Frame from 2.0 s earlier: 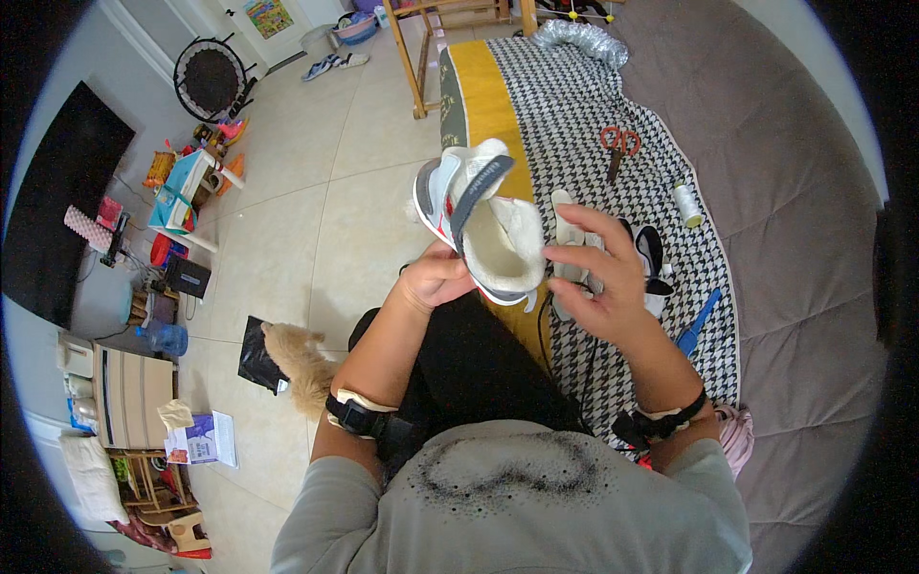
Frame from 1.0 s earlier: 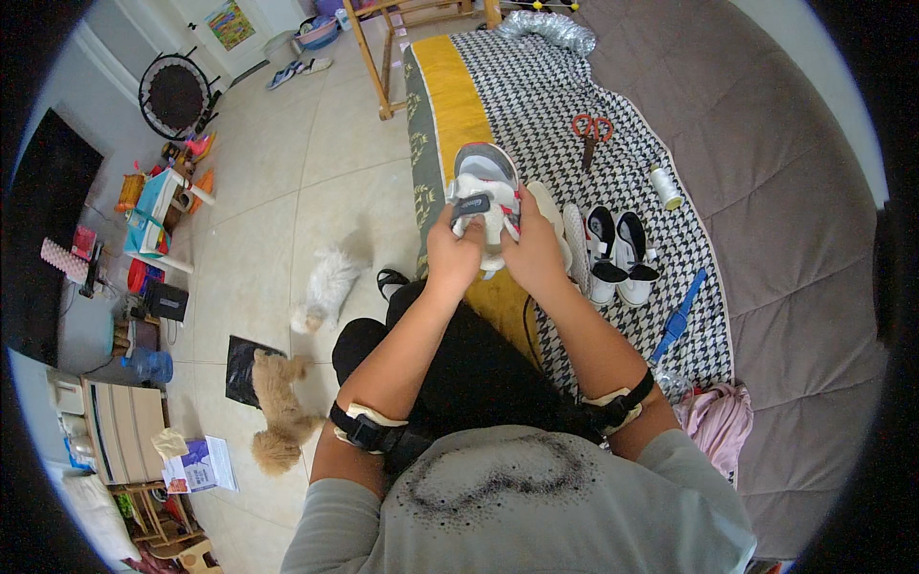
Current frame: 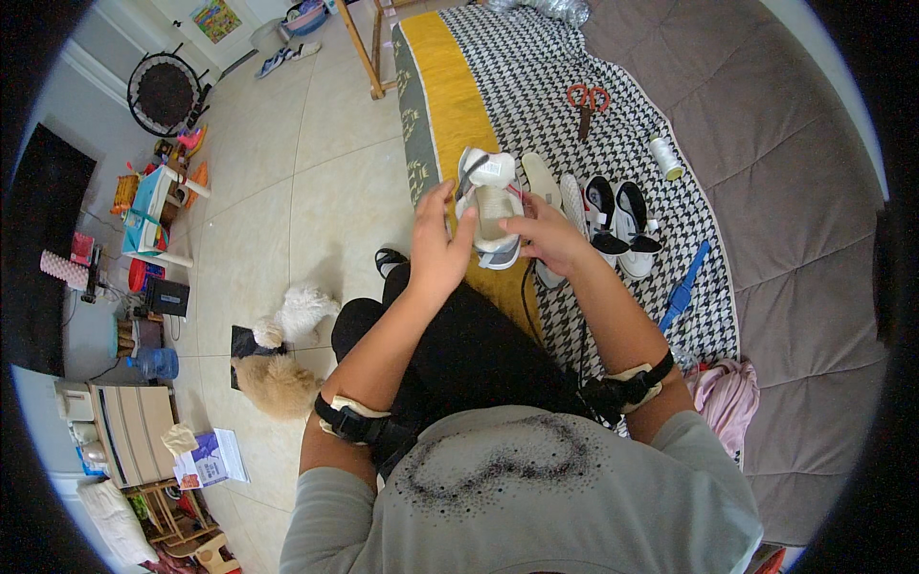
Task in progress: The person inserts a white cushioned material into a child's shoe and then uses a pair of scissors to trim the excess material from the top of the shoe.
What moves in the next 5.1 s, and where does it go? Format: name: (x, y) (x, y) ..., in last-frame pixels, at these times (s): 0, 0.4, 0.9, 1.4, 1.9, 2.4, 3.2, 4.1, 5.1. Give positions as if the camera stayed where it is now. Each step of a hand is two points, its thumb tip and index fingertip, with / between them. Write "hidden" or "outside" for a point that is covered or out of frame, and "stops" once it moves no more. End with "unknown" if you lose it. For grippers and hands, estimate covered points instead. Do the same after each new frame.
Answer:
white and gray child's sneaker: (491, 208) (481, 217) (474, 221) (475, 200) (478, 178) stops
white insole with yellow underside: (538, 177) (538, 177) (538, 177) (538, 177) (538, 177) (538, 177) (576, 167) (544, 211) (589, 228)
left hand: (470, 212)/(463, 194) (495, 268)/(489, 233) (495, 274)/(488, 246) (482, 248)/(480, 227) (502, 270)/(508, 232) (531, 273)/(552, 256) (496, 225)/(507, 197) (485, 211)/(477, 211) (562, 256)/(577, 212)
right hand: (500, 221)/(506, 198) (497, 253)/(502, 204) (489, 254)/(497, 217) (503, 239)/(507, 209) (589, 342)/(585, 321) (681, 257)/(679, 238) (593, 172)/(589, 160) (518, 227)/(507, 218) (564, 250)/(567, 229)

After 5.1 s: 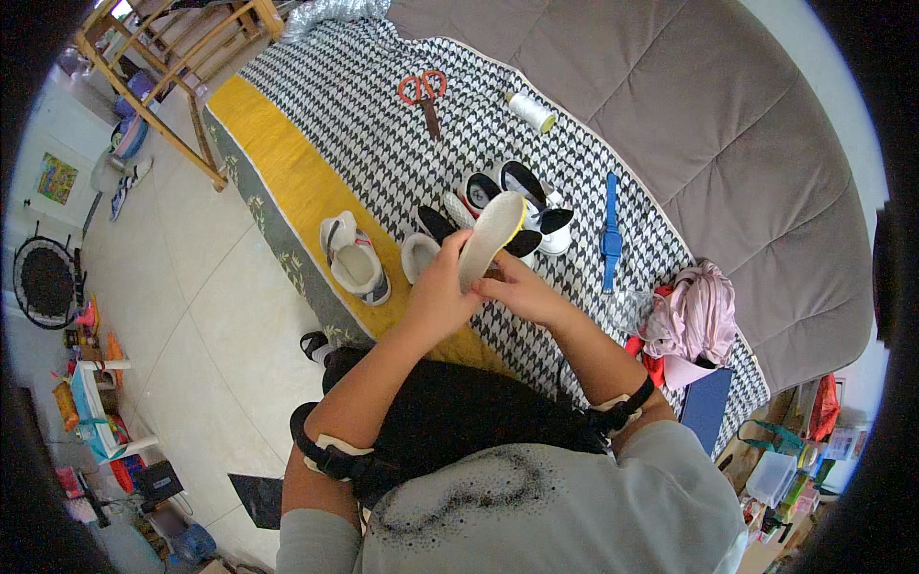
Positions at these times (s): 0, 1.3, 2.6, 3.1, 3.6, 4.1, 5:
gray and red child's sneaker: (419, 258) (459, 304) (473, 314) (487, 301) (480, 294) (517, 331) (594, 219)
white insole with yellow underside: (490, 240) (396, 246) (462, 322) (504, 351) (525, 340) (559, 404) (635, 295)
left hand: (478, 286)/(470, 234) (402, 266)/(380, 242) (449, 334)/(446, 328) (452, 295)/(478, 289) (466, 300)/(472, 280) (503, 339)/(499, 301) (586, 231)/(576, 215)
right hand: (477, 281)/(468, 254) (465, 292)/(462, 273) (493, 316)/(490, 299) (512, 252)/(485, 232) (503, 312)/(492, 296) (527, 362)/(510, 338) (596, 267)/(582, 232)

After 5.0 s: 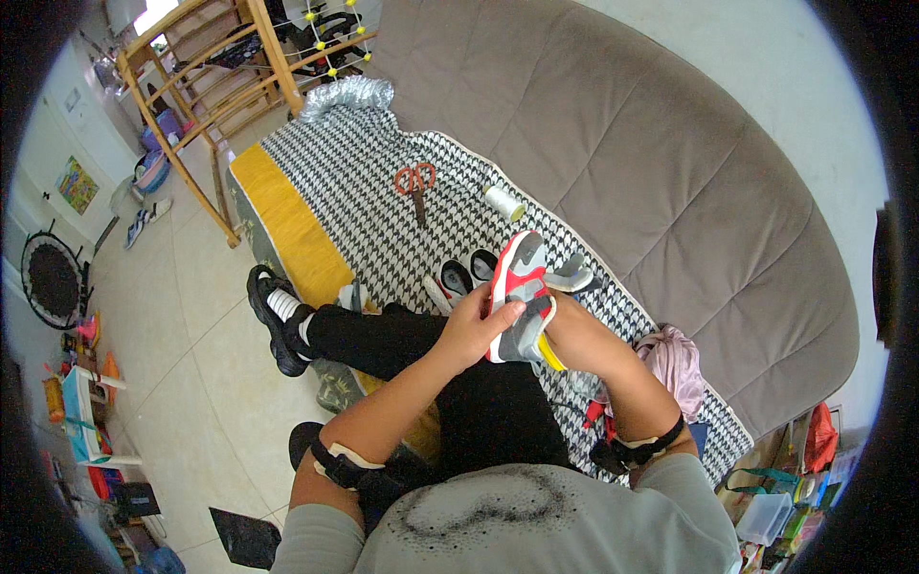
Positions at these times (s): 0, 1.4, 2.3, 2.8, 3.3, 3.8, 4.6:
gray and red child's sneaker: (523, 294) (516, 287) (509, 284) (511, 288) (511, 288) (509, 285) (497, 278)
white insole with yellow underside: (549, 350) (542, 339) (539, 334) (533, 344) (531, 343) (538, 339) hidden
left hand: (521, 304)/(519, 292) (509, 282)/(511, 270) (501, 273)/(508, 268) (500, 277)/(509, 269) (498, 275)/(509, 269) (487, 272)/(508, 269) (477, 273)/(508, 268)
right hand: (528, 332)/(515, 305) (515, 311)/(501, 284) (516, 301)/(505, 282) (518, 309)/(509, 293) (515, 310)/(504, 291) (525, 318)/(510, 284) (475, 314)/(487, 282)

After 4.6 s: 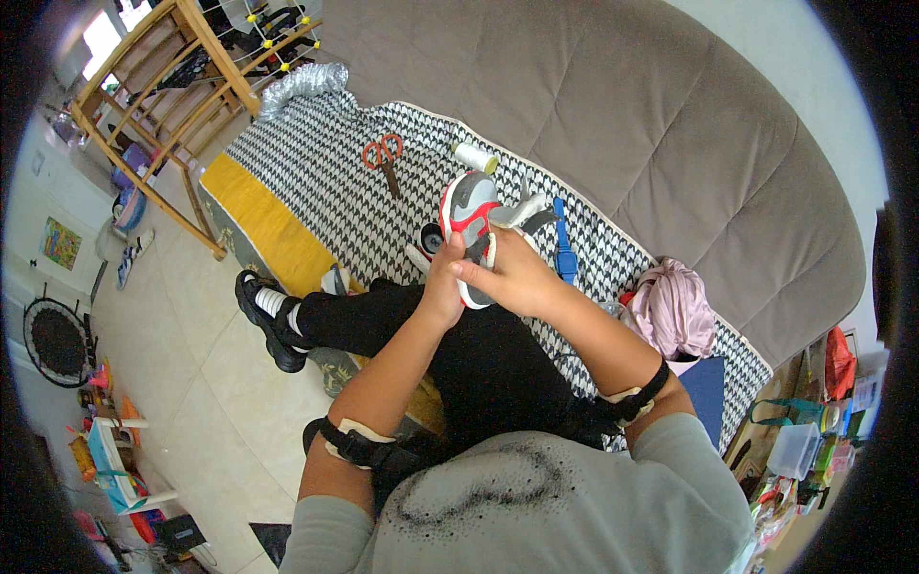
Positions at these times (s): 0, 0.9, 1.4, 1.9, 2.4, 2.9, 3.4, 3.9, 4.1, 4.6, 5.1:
gray and red child's sneaker: (472, 232) (472, 236) (472, 232) (474, 236) (474, 239) (470, 237) (470, 235) (468, 239) (473, 240) (460, 238) (471, 252)
white insole with yellow underside: hidden hidden hidden (483, 255) (488, 263) (478, 236) (475, 244) (479, 242) (480, 241) (483, 239) hidden
left hand: (450, 231)/(485, 222) (454, 230)/(488, 222) (454, 229)/(484, 225) (437, 224)/(484, 212) (440, 224)/(484, 209) (432, 228)/(472, 212) (427, 230)/(478, 212) (435, 231)/(483, 216) (442, 231)/(487, 218) (422, 229)/(471, 217) (439, 242)/(481, 232)
right hand: (453, 274)/(463, 239) (458, 299)/(483, 251) (441, 274)/(458, 242) (486, 309)/(486, 255) (501, 284)/(494, 269) (495, 248)/(493, 234) (495, 290)/(496, 281) (486, 291)/(488, 285) (493, 290)/(497, 283) (483, 291)/(480, 283) (493, 312)/(490, 305)

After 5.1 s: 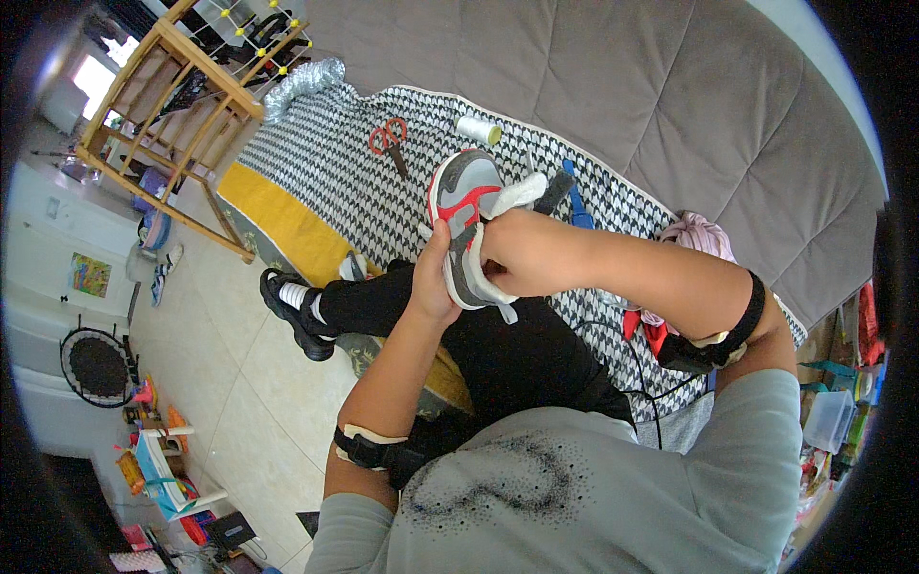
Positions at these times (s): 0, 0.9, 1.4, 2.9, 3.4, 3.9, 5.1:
gray and red child's sneaker: (468, 222) (434, 325) (415, 228) (446, 203) (435, 184) (437, 188) (428, 215)
white insole with yellow underside: hidden hidden (417, 231) (451, 218) hidden hidden hidden
left hand: (432, 217)/(479, 201) (383, 339)/(447, 273) (369, 241)/(425, 202) (460, 277)/(458, 256) (451, 224)/(448, 197) (446, 232)/(445, 214) (440, 268)/(441, 247)
right hand: (493, 281)/(490, 275) (493, 411)/(490, 393) (495, 300)/(487, 251) (474, 146)/(420, 163) (477, 148)/(420, 165) (466, 163)/(419, 170) (460, 183)/(412, 201)

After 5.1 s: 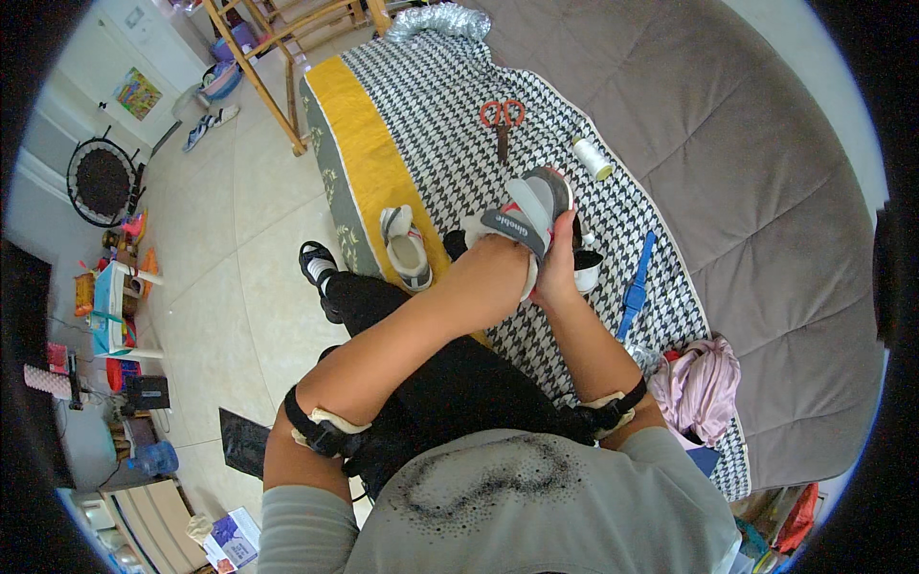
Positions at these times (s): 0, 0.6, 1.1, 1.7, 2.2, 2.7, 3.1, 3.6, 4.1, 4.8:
gray and red child's sneaker: (528, 218) (514, 233) (529, 224) (513, 239) (511, 244) (499, 255) (517, 237) (585, 227) (568, 227) (545, 219)
white insole with yellow underside: hidden hidden hidden hidden hidden hidden hidden (586, 247) (565, 241) (542, 235)
left hand: (516, 274)/(525, 254) (517, 275)/(522, 259) (511, 281)/(521, 269) (526, 271)/(527, 257) (516, 288)/(519, 271) (508, 302)/(511, 278) (518, 284)/(520, 273) (523, 318)/(543, 296) (533, 305)/(537, 293) (532, 293)/(531, 272)
right hand: (577, 208)/(518, 194) (553, 218)/(505, 208) (582, 184)/(531, 167) (563, 196)/(517, 178) (549, 199)/(505, 193) (533, 207)/(495, 205) (546, 200)/(504, 199) (622, 169)/(570, 150) (627, 168)/(554, 156) (573, 200)/(522, 197)

